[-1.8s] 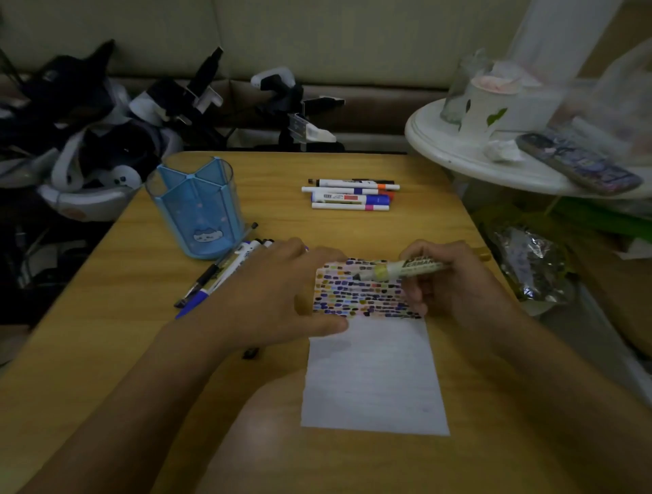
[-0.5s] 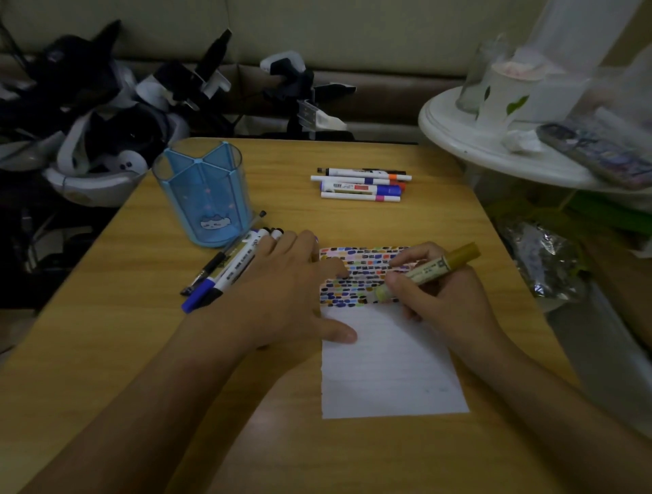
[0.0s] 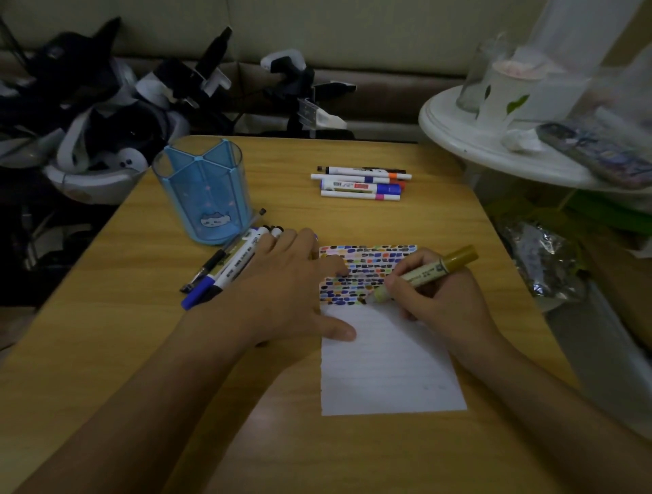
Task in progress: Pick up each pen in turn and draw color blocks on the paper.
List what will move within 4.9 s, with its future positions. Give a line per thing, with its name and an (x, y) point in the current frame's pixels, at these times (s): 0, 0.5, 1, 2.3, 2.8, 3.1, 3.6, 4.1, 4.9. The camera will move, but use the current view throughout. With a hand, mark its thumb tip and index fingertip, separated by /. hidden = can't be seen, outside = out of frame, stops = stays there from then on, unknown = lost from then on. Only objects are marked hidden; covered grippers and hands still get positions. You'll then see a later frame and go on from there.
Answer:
gold paint marker: (424, 274) (422, 274) (425, 272) (443, 259) (453, 262) (454, 260) (422, 266) (391, 272) (372, 281)
gold marker cap: hidden hidden hidden hidden (305, 258) (305, 269) (310, 270) (318, 273) (314, 278)
left hand: (359, 329)/(352, 262) (360, 329)/(351, 261) (360, 328)/(351, 262) (364, 312)/(352, 241) (289, 296)/(318, 232) (305, 273)/(320, 245) (314, 278)/(332, 246) (325, 288)/(347, 254) (322, 286)/(337, 260)
right hand: (384, 278)/(391, 279) (383, 280)/(389, 280) (385, 276)/(391, 278) (403, 254)/(410, 261) (413, 259)/(418, 267) (415, 258)/(427, 262) (424, 247)/(416, 258) (407, 276)/(392, 261) (381, 286)/(378, 271)

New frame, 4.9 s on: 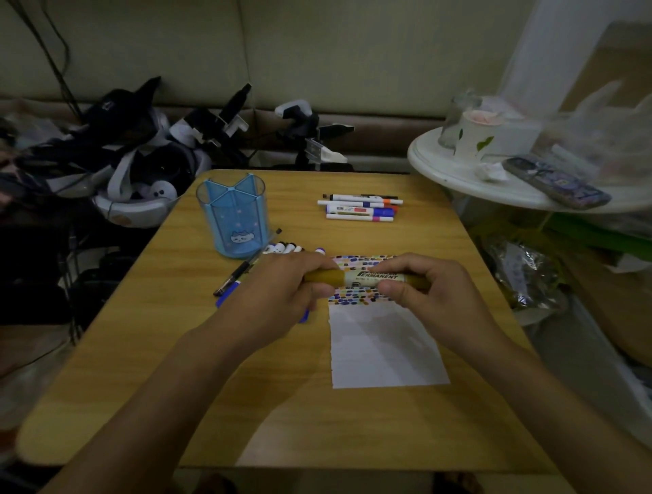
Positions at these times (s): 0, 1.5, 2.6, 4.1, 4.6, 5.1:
gold paint marker: (369, 279) (287, 256) hidden hidden hidden (279, 271)
thin white pen with pink band: (360, 218) (360, 218) (360, 218) (374, 226) (410, 261) (412, 254)
gold marker cap: (324, 278) (299, 242) hidden hidden hidden (302, 248)
left hand: (330, 284)/(342, 264) (287, 260)/(292, 231) (326, 275)/(322, 244) (348, 226)/(355, 222) (343, 250)/(350, 251) (376, 256)/(375, 265)
right hand: (376, 282)/(372, 270) (366, 274)/(354, 266) (361, 285)/(350, 262) (400, 256)/(396, 218) (383, 243)/(386, 257) (381, 246)/(376, 262)

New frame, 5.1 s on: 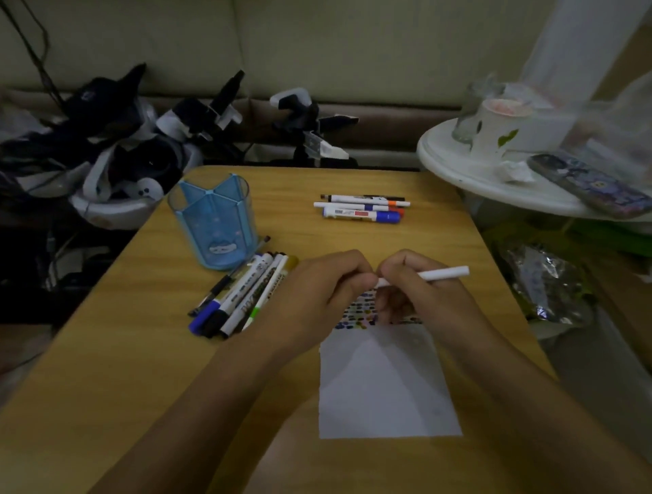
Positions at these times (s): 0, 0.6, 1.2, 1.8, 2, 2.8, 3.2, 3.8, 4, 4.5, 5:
thin white pen with pink band: (420, 277) (418, 290) (440, 299) (419, 306) stops
left hand: (375, 278)/(374, 288) (365, 296)/(367, 302) (334, 276)/(356, 280) (368, 342)/(367, 291) stops
right hand: (382, 264)/(375, 283) (395, 277)/(372, 289) (400, 304)/(395, 297) (382, 318)/(380, 317) stops

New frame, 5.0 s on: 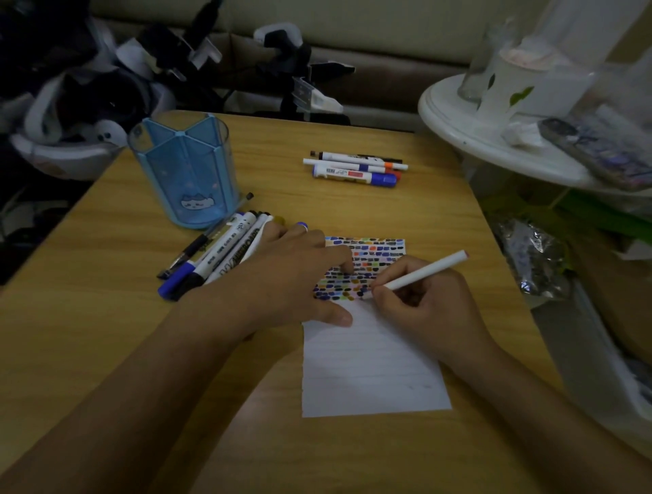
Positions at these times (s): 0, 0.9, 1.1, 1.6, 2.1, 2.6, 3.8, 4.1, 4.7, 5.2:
thin white pen with pink band: (416, 275) (433, 259) (419, 259) (413, 252) (390, 259) (381, 259) (244, 242) (248, 233) hidden hidden
small white pen cap: hidden (287, 267) (283, 272) (312, 274) (316, 274) (317, 271) hidden hidden hidden hidden
left hand: (360, 314)/(358, 261) (294, 266)/(314, 258) (293, 277)/(307, 275) (325, 279)/(326, 274) (328, 279)/(332, 272) (324, 274)/(331, 267) (239, 241)/(250, 234) (243, 240)/(263, 213) (340, 200)/(344, 160) (346, 194)/(347, 159)
right hand: (373, 289)/(372, 290) (394, 256)/(388, 257) (377, 263)/(376, 259) (384, 248)/(379, 258) (370, 255)/(366, 261) (363, 255)/(356, 262) (363, 239)/(351, 249) (368, 240)/(359, 247) (380, 250)/(371, 258) (409, 238)/(397, 242)

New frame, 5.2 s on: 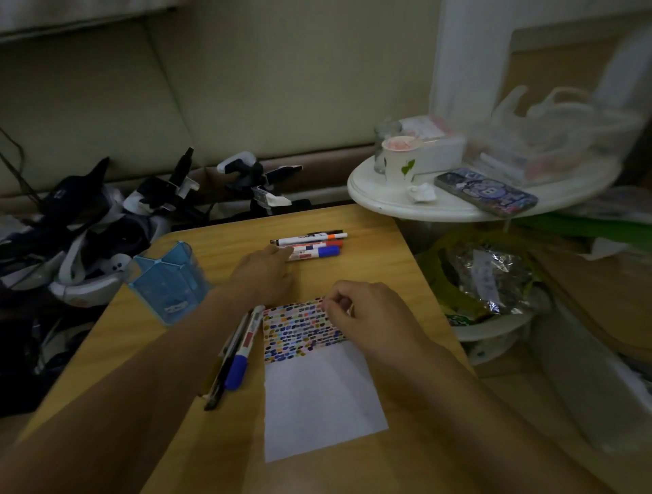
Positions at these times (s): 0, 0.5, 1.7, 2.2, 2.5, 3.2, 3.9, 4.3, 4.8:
blue whiteboard marker: (312, 254) (308, 262) (343, 309) (330, 310) (329, 319) (330, 330) (331, 329) (366, 309) (360, 311)
blue marker cap: (329, 252) (327, 259) (356, 327) (289, 328) hidden hidden hidden hidden hidden
left hand: (293, 271)/(291, 243) (283, 276)/(290, 256) (295, 316)/(305, 296) (297, 326)/(299, 326) (297, 333)/(295, 337) (304, 339)/(309, 340) (307, 337)/(306, 339) (295, 383)/(297, 312) (293, 380)/(293, 319)
right hand: (324, 299)/(321, 303) (325, 301)/(323, 304) (312, 313)/(316, 305) (298, 298)/(297, 319) (295, 312)/(296, 335) (297, 319)/(288, 350) (300, 318)/(300, 349) (337, 292)/(325, 308) (321, 334)/(324, 329)

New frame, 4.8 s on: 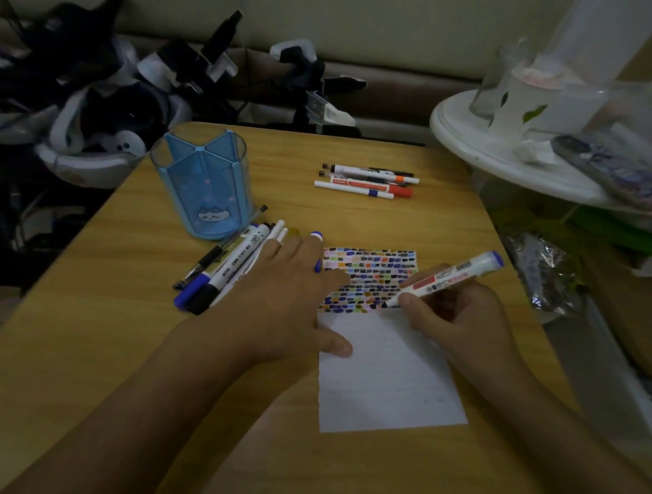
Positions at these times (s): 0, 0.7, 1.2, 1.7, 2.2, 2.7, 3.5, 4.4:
blue whiteboard marker: (446, 278) (431, 283) (431, 283) (433, 281) (434, 282) (431, 284) (466, 268) (410, 264)
left hand: (360, 341)/(359, 267) (360, 342)/(359, 269) (358, 344)/(358, 270) (358, 344)/(358, 270) (358, 344)/(358, 269) (358, 344)/(359, 269) (306, 271)/(349, 225) (327, 278)/(338, 252)
right hand: (401, 295)/(402, 289) (394, 301)/(395, 293) (392, 301)/(395, 290) (395, 298)/(397, 290) (395, 301)/(397, 290) (391, 302)/(395, 293) (438, 263)/(436, 260) (412, 257)/(409, 258)

